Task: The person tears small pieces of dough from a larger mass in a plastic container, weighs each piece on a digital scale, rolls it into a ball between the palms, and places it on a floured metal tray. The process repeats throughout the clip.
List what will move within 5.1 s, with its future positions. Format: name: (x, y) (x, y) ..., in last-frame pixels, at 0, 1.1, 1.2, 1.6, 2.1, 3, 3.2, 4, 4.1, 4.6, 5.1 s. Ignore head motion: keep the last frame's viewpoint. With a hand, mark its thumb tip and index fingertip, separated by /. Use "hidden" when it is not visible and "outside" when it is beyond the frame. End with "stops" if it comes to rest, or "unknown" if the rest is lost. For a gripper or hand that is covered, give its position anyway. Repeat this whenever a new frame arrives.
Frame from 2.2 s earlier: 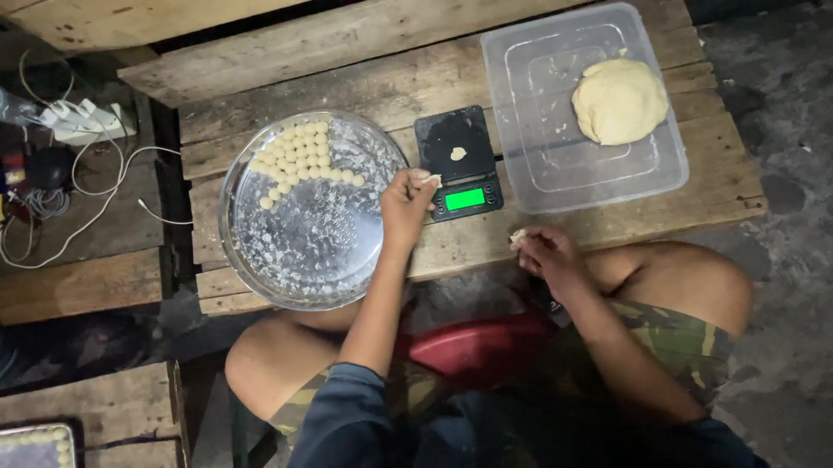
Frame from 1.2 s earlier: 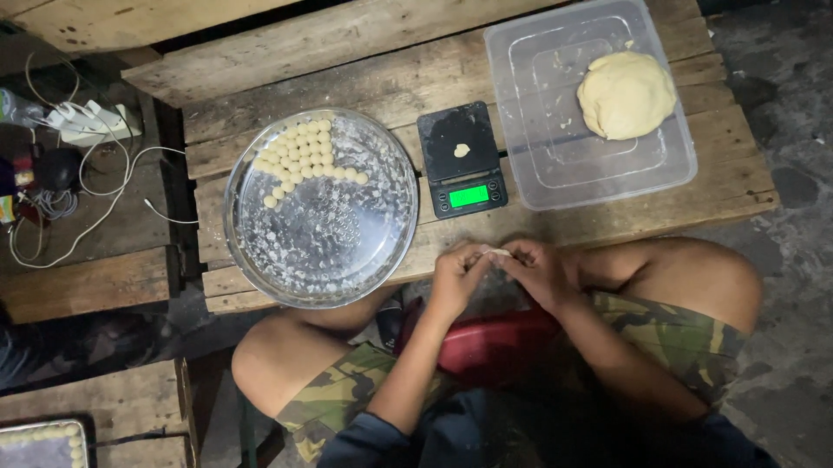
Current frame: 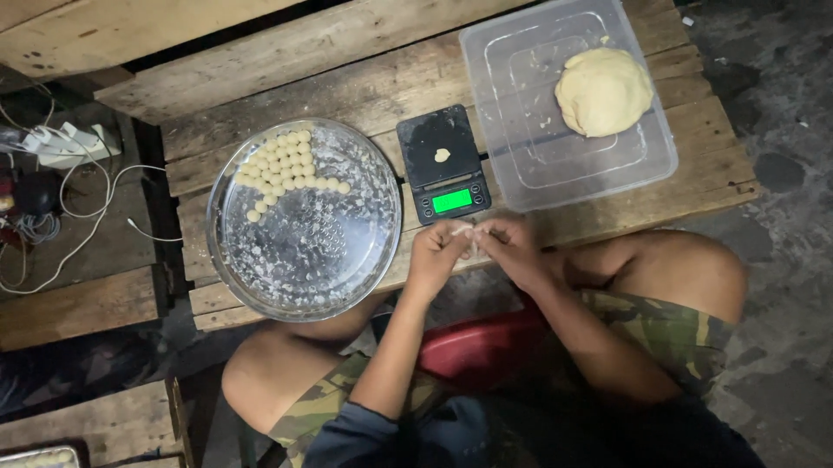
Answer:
large dough mass: (604, 91) (604, 91) (604, 91) (604, 91) (597, 97) (593, 97) (589, 95) (585, 103) (585, 103) (569, 106) (567, 113)
small dough scrap: (475, 234) (517, 212) (535, 198) hidden hidden hidden hidden hidden hidden hidden hidden
tiny dough bit: (459, 230) (429, 159) (429, 159) hidden hidden hidden hidden hidden hidden hidden hidden
left hand: (472, 234)/(475, 227) (433, 231)/(440, 225) (445, 269)/(452, 264) (463, 316)/(471, 301) (459, 321)/(465, 320) (583, 203)/(581, 162) (584, 200)/(580, 165) (575, 197)/(575, 156) (575, 197)/(574, 157) (586, 203)/(581, 165) (583, 203)/(581, 162)
right hand: (475, 226)/(473, 227) (520, 209)/(517, 216) (534, 201)/(533, 194) (606, 103)/(612, 81) (592, 125)/(593, 123) (575, 81)/(597, 51) (554, 101)/(577, 72) (604, 47)/(598, 29) (605, 49)/(601, 40) (555, 132)/(583, 92) (531, 135)/(549, 87)

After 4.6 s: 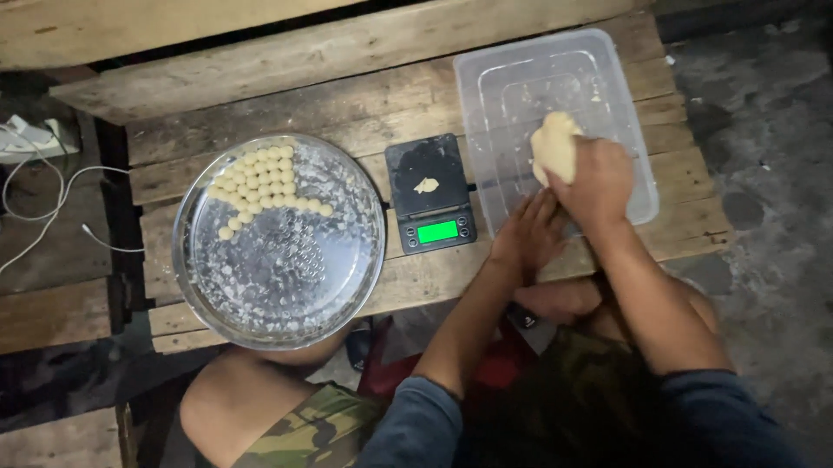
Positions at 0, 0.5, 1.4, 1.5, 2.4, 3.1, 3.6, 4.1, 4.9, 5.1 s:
large dough mass: (560, 149) (558, 157) (554, 144) (549, 136) (553, 148) (565, 137) (545, 156) (541, 157) (558, 137) (542, 159)
right hand: (544, 173)/(575, 138) (522, 176)/(541, 128) (543, 169)/(550, 110) (504, 159)/(550, 92) (503, 167)/(545, 114) (578, 119)/(608, 110) (524, 144)/(542, 153) (498, 146)/(528, 102) (549, 128)/(579, 124) (519, 170)/(545, 148)

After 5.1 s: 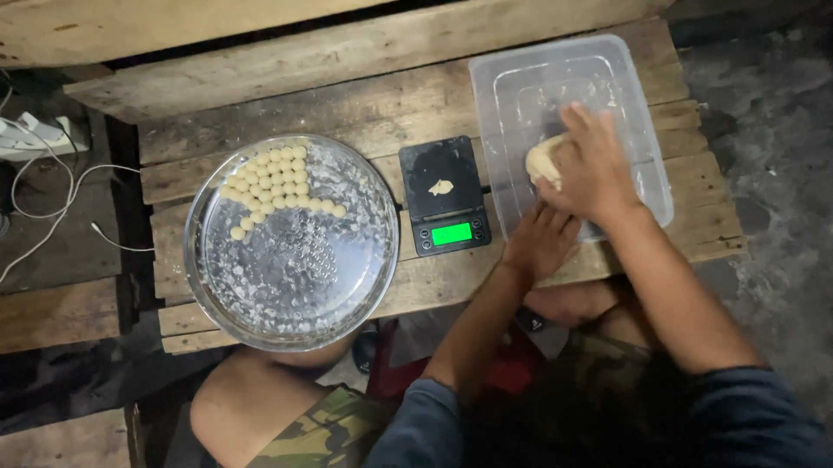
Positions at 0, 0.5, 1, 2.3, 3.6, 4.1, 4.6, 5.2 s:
large dough mass: (558, 162) (573, 122) (587, 159) (565, 167) (561, 166) (568, 161) (559, 159) (561, 166)
left hand: (579, 248)/(581, 212) (582, 241)/(584, 207) (581, 244)/(586, 208) (583, 246)/(576, 219) (587, 198)/(583, 153) (588, 228)/(590, 202) (592, 232)/(599, 181) (583, 183)/(575, 134)
right hand: (535, 173)/(562, 151) (534, 127)/(556, 120) (578, 130)/(608, 98) (514, 150)/(546, 148) (599, 105)/(597, 125) (513, 147)/(531, 146) (576, 89)/(580, 103) (581, 138)/(592, 123)

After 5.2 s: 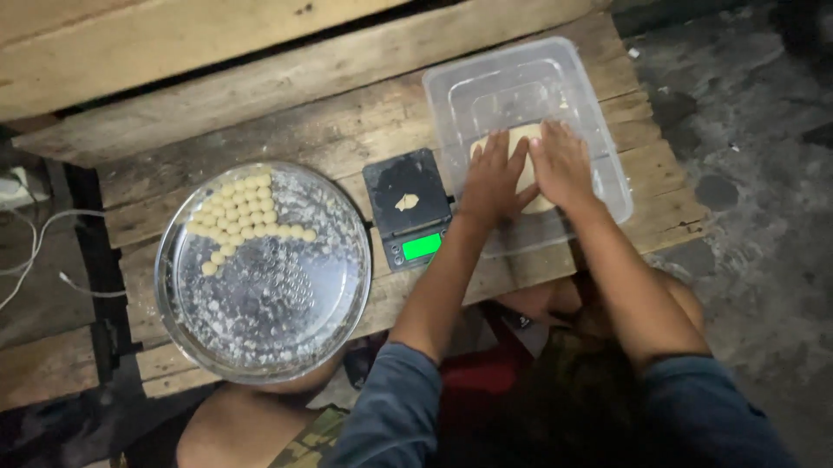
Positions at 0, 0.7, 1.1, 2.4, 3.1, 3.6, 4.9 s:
large dough mass: (519, 168) (521, 165) (513, 163) (514, 163) (511, 171) (499, 208) (499, 208)
left hand: (541, 183)/(526, 137) (550, 239)/(536, 187) (555, 241)/(527, 191) (556, 198)/(524, 135) (514, 302)/(493, 249) (426, 373)/(420, 345) (393, 395)/(425, 353)
right hand: (533, 140)/(544, 124) (489, 128)/(507, 94) (458, 143)/(454, 107) (526, 106)/(553, 85) (542, 129)/(551, 119) (397, 209)/(408, 199) (400, 433)/(400, 385)

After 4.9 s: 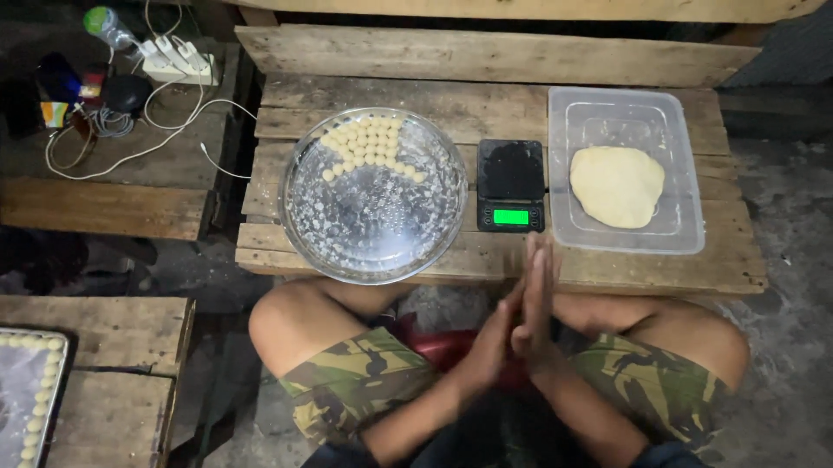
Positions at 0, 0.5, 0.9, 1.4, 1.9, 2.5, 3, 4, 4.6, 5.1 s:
small dough piece: hidden hidden hidden hidden hidden hidden hidden (306, 199) (313, 181) (324, 180)
left hand: (496, 295)/(525, 278) (479, 292)/(507, 262) (475, 313)/(506, 273) (509, 316)/(536, 299) (486, 384)/(512, 319) (494, 317)/(525, 293) (498, 334)/(504, 310) (312, 199)/(313, 195) (319, 182)/(312, 173) (329, 183)/(320, 171)
right hand: (507, 314)/(527, 269) (500, 367)/(505, 288) (500, 401)/(493, 304) (519, 352)/(537, 298) (515, 368)/(535, 299) (501, 353)/(513, 318) (488, 344)/(494, 284) (498, 289)/(498, 259) (488, 289)/(488, 263) (484, 289)/(483, 266)

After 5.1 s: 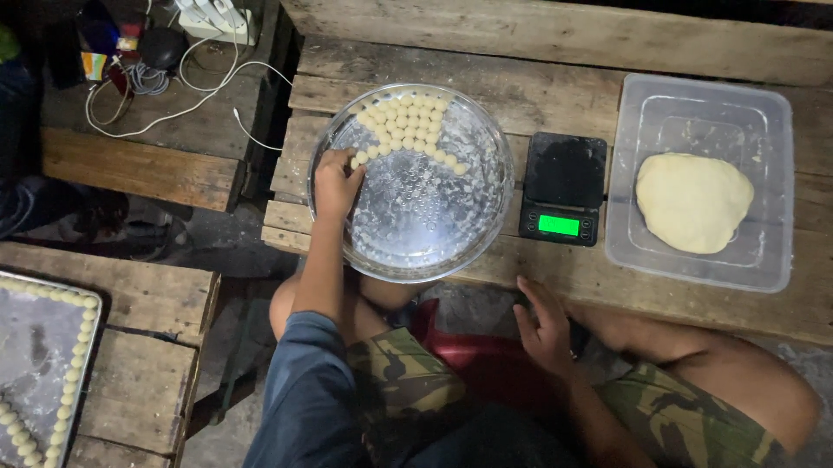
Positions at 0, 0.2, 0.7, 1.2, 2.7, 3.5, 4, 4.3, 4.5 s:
small dough piece: hidden hidden hidden hidden (721, 248) (721, 250) (766, 272) (625, 260) (593, 218)
left hand: (360, 168)/(352, 154) (360, 166)/(353, 154) (362, 169)/(353, 154) (532, 322)/(538, 320) (713, 243)/(751, 223) (710, 241)/(742, 220) (703, 263)/(729, 216) (585, 334)/(592, 321) (535, 345)/(539, 340)
right hand: (517, 306)/(520, 281) (519, 306)/(518, 282) (520, 308)/(519, 283) (763, 291)/(781, 278) (713, 243)/(721, 243) (714, 245)/(727, 245) (755, 278)/(783, 276) (626, 263)/(638, 256) (599, 219)/(608, 211)

